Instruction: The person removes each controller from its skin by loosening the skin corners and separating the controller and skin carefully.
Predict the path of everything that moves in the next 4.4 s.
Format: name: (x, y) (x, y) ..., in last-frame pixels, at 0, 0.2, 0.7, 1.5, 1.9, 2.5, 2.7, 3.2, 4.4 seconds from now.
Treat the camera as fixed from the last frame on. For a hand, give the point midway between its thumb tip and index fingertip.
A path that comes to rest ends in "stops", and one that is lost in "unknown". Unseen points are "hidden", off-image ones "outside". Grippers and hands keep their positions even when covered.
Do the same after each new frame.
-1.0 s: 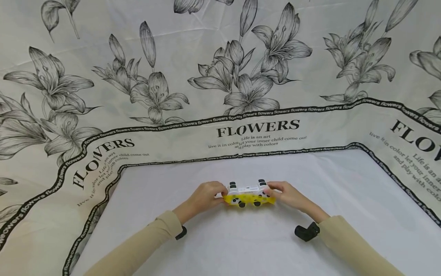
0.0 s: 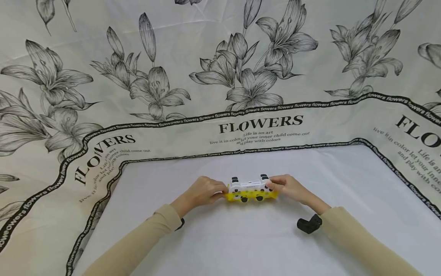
left hand: (234, 194) (233, 195) (233, 194) (232, 195) (232, 198) (235, 188) (235, 184) (242, 180) (240, 183)

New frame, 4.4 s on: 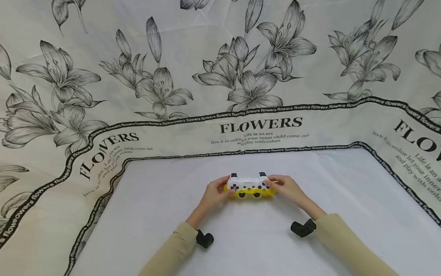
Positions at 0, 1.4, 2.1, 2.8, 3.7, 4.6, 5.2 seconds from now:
yellow silicone controller skin: (249, 192) (248, 189) (247, 188) (249, 189) (248, 194) (248, 192) (237, 193)
right hand: (271, 179) (262, 188) (260, 188) (263, 187) (264, 197) (262, 194) (251, 190)

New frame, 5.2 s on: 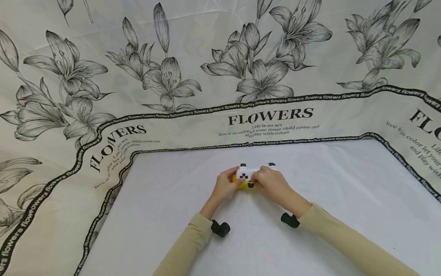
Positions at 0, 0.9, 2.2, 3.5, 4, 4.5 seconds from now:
white game controller: (254, 172) (252, 173) (258, 175) (259, 180) stops
yellow silicone controller skin: (247, 186) (246, 185) (256, 187) (260, 192) stops
left hand: (249, 172) (249, 172) (249, 173) (249, 179) (246, 181) (244, 180)
right hand: (260, 183) (260, 186) (264, 196) (287, 178) (289, 181) (286, 183)

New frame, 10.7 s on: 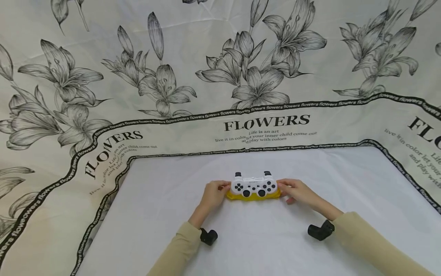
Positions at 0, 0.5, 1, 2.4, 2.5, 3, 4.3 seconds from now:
right hand: (282, 183) (282, 187) (284, 187) (283, 186) (283, 185) (285, 186) (279, 192)

